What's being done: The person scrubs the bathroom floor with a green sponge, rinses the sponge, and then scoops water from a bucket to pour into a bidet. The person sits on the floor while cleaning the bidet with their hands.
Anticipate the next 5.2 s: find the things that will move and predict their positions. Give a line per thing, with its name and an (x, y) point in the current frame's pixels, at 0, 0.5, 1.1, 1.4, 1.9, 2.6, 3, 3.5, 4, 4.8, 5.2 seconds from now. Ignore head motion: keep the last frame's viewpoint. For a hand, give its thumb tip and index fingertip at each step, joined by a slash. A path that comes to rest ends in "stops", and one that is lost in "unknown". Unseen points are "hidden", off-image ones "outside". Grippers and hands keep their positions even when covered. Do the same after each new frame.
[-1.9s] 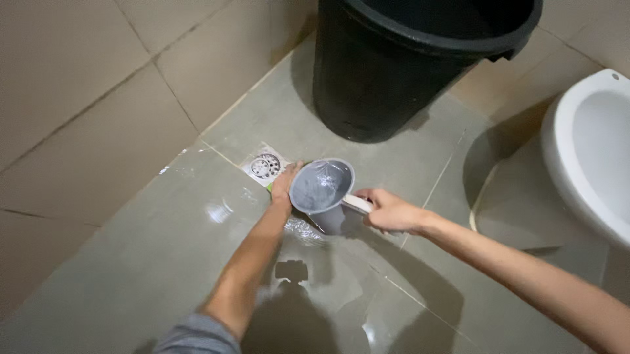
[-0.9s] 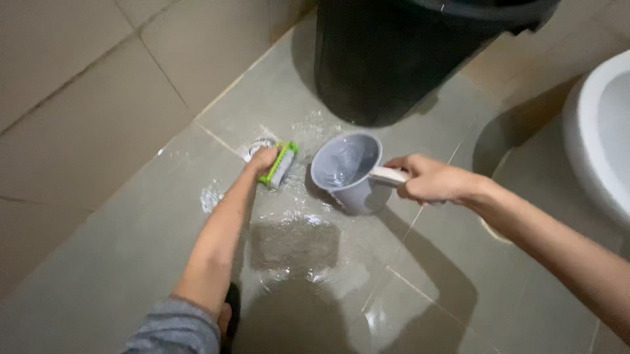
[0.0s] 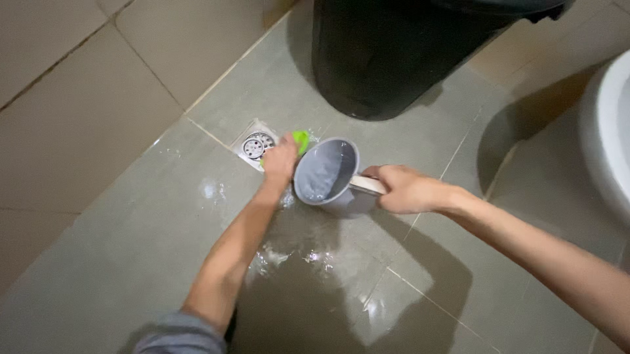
green scrub brush: (287, 148) (284, 145) (287, 155) (284, 156) (279, 159) (287, 145) (291, 137) (292, 145) (303, 179) (259, 195) (255, 172)
gray plastic water dipper: (333, 177) (328, 172) (329, 159) (331, 157) (335, 148) (340, 122) (406, 57) hidden hidden hidden hidden
left hand: (295, 146)/(285, 143) (286, 142)/(281, 139) (294, 155)/(293, 155) (291, 160)/(286, 157) (294, 155)/(292, 134) (299, 153)/(289, 137) (298, 129)/(287, 128) (299, 142)/(293, 131) (306, 169)/(304, 169) (247, 181)/(246, 195) (155, 201)/(158, 219)
right hand: (383, 204)/(362, 181) (376, 192)/(356, 182) (368, 168)/(360, 168) (357, 177)/(356, 171) (348, 180)/(344, 158) (370, 179)/(357, 132) (543, 100)/(542, 68) (557, 4)/outside unknown

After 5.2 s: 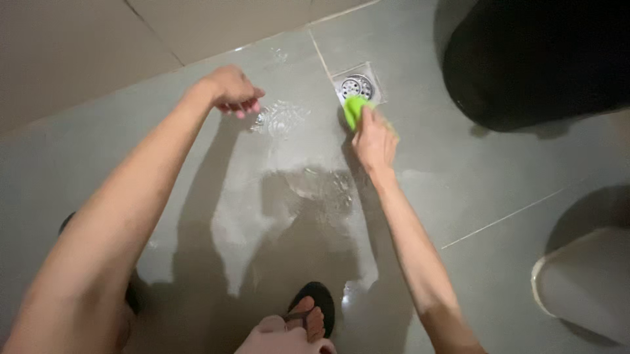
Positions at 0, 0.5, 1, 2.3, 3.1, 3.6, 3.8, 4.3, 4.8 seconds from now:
green scrub brush: (358, 116) (232, 273) (360, 124) (205, 328) (306, 121) (241, 139) (281, 118) (77, 240) (270, 109)
left hand: (262, 95)/(257, 111) (271, 126)/(266, 137) (249, 134)/(249, 144) (234, 119)/(235, 124) (238, 168)/(233, 142) (158, 179)/(147, 152) (151, 185)/(141, 158) (32, 214)/(15, 187) outside
right hand: (363, 127)/(365, 113) (224, 279)/(219, 265) (356, 123)/(362, 120) (201, 340)/(197, 323) (299, 136)/(311, 118) (239, 147)/(249, 130) (264, 126)/(283, 111) (46, 261)/(47, 223) (256, 124)/(281, 107)

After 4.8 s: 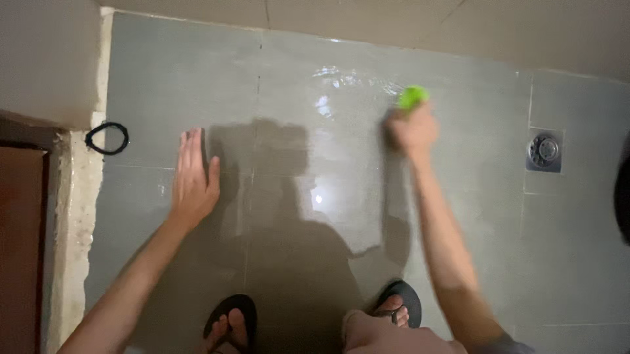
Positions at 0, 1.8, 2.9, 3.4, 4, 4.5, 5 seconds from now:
green scrub brush: (412, 105) (267, 169) (435, 83) (466, 122) (236, 172) (469, 147) (397, 141)
left hand: (215, 156)/(196, 129) (233, 108)/(220, 78) (246, 126)/(238, 97) (231, 134)/(220, 106) (215, 152)/(209, 124) (221, 157)/(213, 129) (244, 155)/(238, 127)
right hand: (395, 114)/(420, 106) (275, 195)/(279, 160) (424, 87)/(435, 91) (446, 132)/(467, 126) (233, 194)/(236, 178) (458, 153)/(485, 140) (401, 161)/(398, 147)

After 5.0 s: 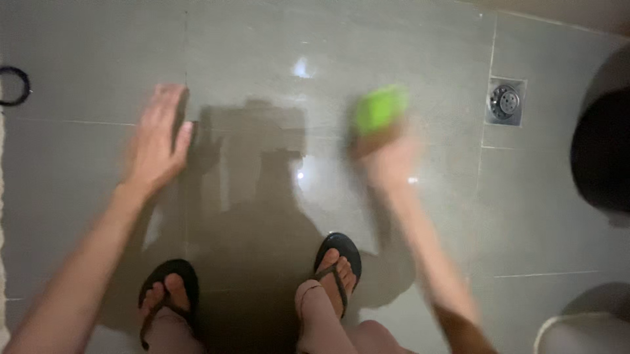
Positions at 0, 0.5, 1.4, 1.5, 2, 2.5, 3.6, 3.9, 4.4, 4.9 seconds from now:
green scrub brush: (381, 113) (323, 171) (267, 130) (235, 130) (415, 59) (183, 127) (279, 120) (174, 85) (419, 54) (214, 211)
left hand: (188, 125)/(178, 89) (218, 136)/(208, 103) (261, 132)/(261, 99) (225, 137)/(219, 107) (198, 145)/(182, 109) (166, 141)/(154, 112) (173, 114)/(154, 84) (120, 139)/(98, 108) (148, 140)/(128, 103) (180, 121)/(163, 82)
right hand: (384, 137)/(381, 119) (316, 192)/(326, 171) (250, 160)/(254, 126) (230, 151)/(231, 114) (399, 63)/(423, 53) (177, 143)/(186, 117) (279, 139)/(289, 118) (177, 107)/(180, 74) (403, 61)/(427, 52) (225, 237)/(213, 205)

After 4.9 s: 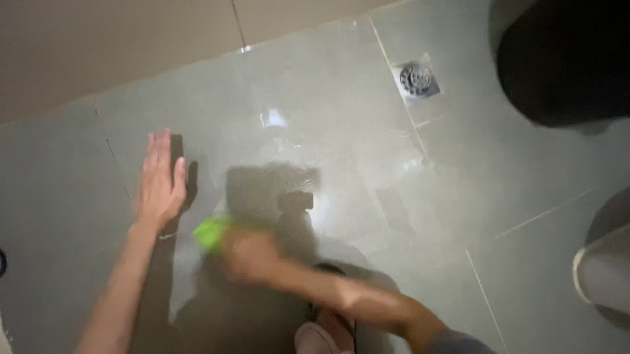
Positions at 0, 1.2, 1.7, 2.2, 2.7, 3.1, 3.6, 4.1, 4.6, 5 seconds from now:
green scrub brush: (219, 235) (261, 242) (382, 116) (346, 195) (372, 111) (424, 341) (369, 328) (368, 123) (400, 250) outside
left hand: (180, 160)/(163, 131) (196, 162)/(182, 131) (300, 180)/(296, 146) (331, 160)/(329, 127) (344, 128)/(348, 99) (346, 148)/(357, 121) (352, 144)/(361, 119) (327, 124)/(334, 96) (391, 219)/(413, 196) (416, 277)/(448, 262)
right hand: (232, 258)/(218, 230) (274, 255)/(252, 230) (378, 131)/(386, 104) (348, 205)/(342, 179) (363, 120)/(382, 106) (427, 342)/(428, 346) (372, 329)/(384, 345) (358, 118)/(379, 134) (422, 256)/(428, 259) outside

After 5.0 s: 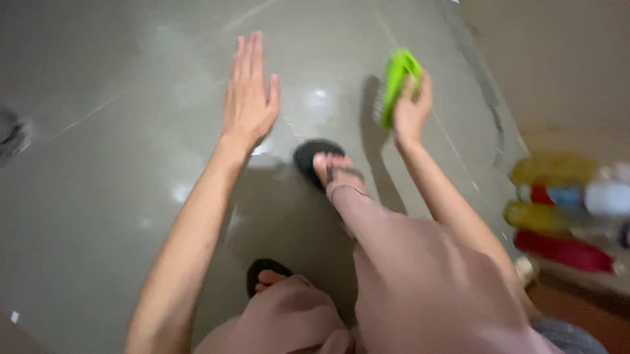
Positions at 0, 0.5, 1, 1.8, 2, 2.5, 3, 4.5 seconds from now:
green scrub brush: (398, 88) (471, 250) (323, 136) (208, 35) (354, 37) (104, 48) (216, 7) (103, 93)
left hand: (276, 79)/(257, 34) (295, 112)/(282, 72) (218, 110)/(194, 80) (123, 142)/(91, 126) (119, 139)/(83, 120) (92, 137)/(53, 120) (81, 130)/(43, 113) (114, 109)/(99, 90)
right hand: (412, 83)/(423, 74) (488, 243)/(492, 243) (317, 144)/(338, 126) (219, 30)/(227, 11) (352, 18)/(356, 7) (109, 57)/(111, 35) outside (109, 105)/(100, 82)

